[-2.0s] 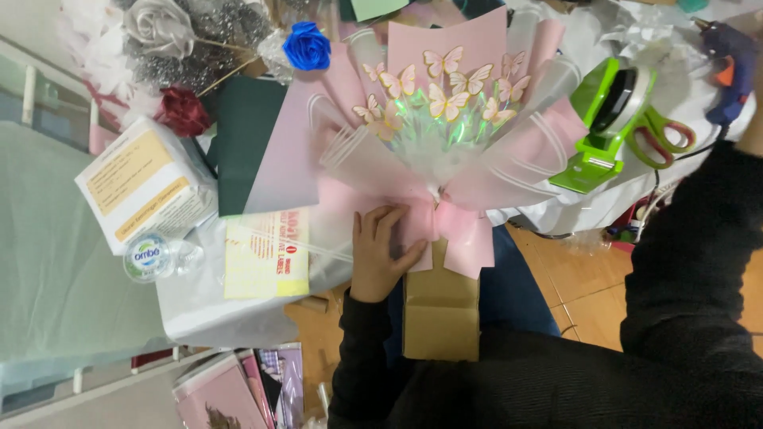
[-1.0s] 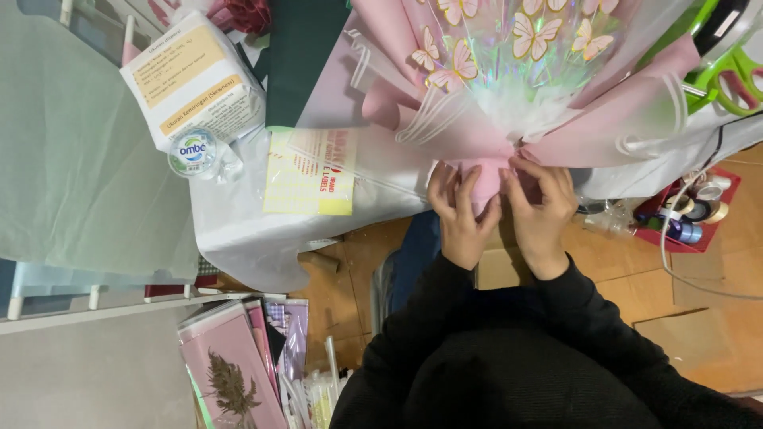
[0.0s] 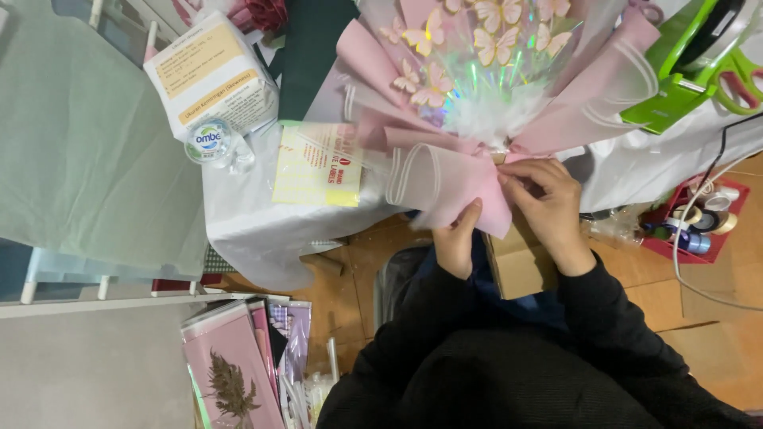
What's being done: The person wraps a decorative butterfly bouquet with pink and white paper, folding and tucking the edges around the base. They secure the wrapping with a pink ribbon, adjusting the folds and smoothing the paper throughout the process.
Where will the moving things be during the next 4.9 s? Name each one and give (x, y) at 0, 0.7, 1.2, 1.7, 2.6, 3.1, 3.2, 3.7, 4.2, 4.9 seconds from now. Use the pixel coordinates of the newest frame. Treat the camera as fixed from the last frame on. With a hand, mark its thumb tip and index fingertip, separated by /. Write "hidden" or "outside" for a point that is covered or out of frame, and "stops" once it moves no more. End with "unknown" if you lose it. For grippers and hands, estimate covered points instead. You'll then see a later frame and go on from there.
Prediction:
pink butterfly bouquet: (495, 89) (490, 106) (487, 103) (487, 109) stops
folded pink and white wrapping sheet: (453, 185) (449, 188) (468, 209) (458, 193) (473, 225) (471, 222) (476, 230) (508, 203) (469, 191) (475, 199)
left hand: (479, 198)/(458, 184) (494, 201)/(461, 187) (496, 200)/(479, 180) (497, 200)/(480, 182) (489, 222)/(499, 194) (479, 209)/(479, 188) (479, 207)/(476, 187) (475, 214)/(477, 207) (467, 196)/(464, 189) (460, 199)/(452, 190)
right hand: (501, 176)/(502, 168) (501, 184)/(506, 176) (507, 184)/(510, 177) (504, 185)/(507, 182) (504, 188)/(508, 184) (501, 197)/(506, 194) (507, 192)/(510, 189) (521, 193)/(528, 179) (505, 174)/(505, 177) (507, 175)/(507, 179)

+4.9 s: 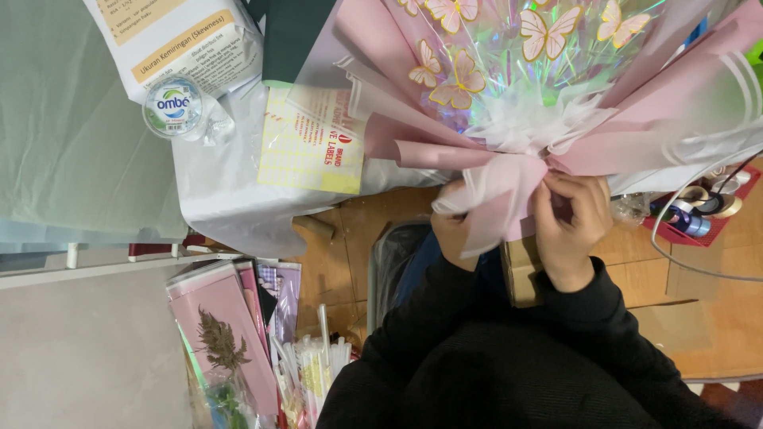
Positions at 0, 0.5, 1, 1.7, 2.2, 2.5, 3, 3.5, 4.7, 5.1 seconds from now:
pink butterfly bouquet: (529, 86) (533, 89) (534, 94) (538, 94) (558, 93) (566, 91) (579, 91) (592, 90) (597, 102) (603, 101)
folded pink and white wrapping sheet: (498, 193) (492, 183) (498, 199) (494, 199) (490, 174) (489, 163) (492, 149) (493, 151) (494, 164) (507, 154)
left hand: (479, 188)/(469, 176) (481, 197)/(474, 188) (483, 194)/(477, 186) (510, 175)/(504, 166) (503, 192)/(482, 165) (517, 193)/(496, 153) (538, 182)/(489, 148) (552, 180)/(501, 152) (538, 184)/(508, 156) (536, 183)/(512, 158)
right hand: (544, 174)/(544, 179) (541, 173)/(543, 178) (543, 178)/(544, 180) (547, 185)/(545, 188) (535, 196)/(538, 180) (533, 196)/(538, 177) (539, 206)/(539, 182) (563, 220)/(568, 201) (539, 208)/(540, 190) (548, 213)/(549, 186)

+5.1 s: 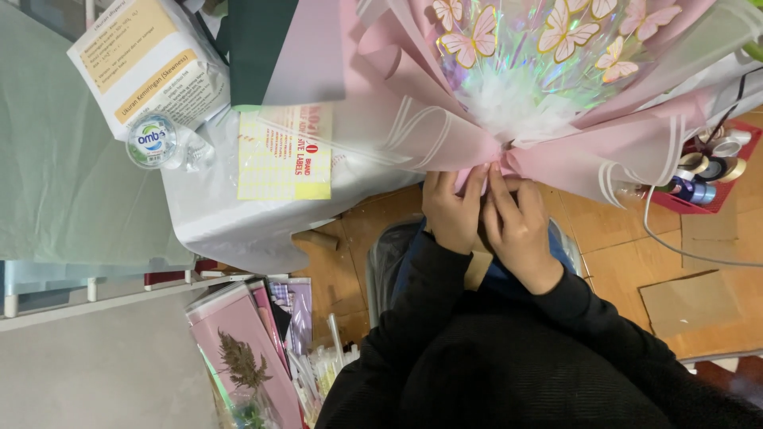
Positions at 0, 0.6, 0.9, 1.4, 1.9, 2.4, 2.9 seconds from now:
pink butterfly bouquet: (527, 81) (526, 80) (527, 82) (526, 85) (559, 81) (531, 108) (533, 76)
folded pink and white wrapping sheet: (451, 143) (447, 153) (446, 153) (446, 153) (436, 149) (455, 136) (396, 142)
left hand: (484, 166)/(457, 146) (495, 165)/(468, 148) (494, 168)/(467, 148) (494, 167)/(454, 147) (490, 168)/(450, 149) (489, 164)/(449, 155) (488, 171)/(452, 161)
right hand: (497, 192)/(491, 167) (488, 203)/(488, 186) (489, 210)/(490, 179) (489, 223)/(486, 199) (421, 109)/(414, 105) (467, 67)/(500, 77) (423, 140)/(419, 146)

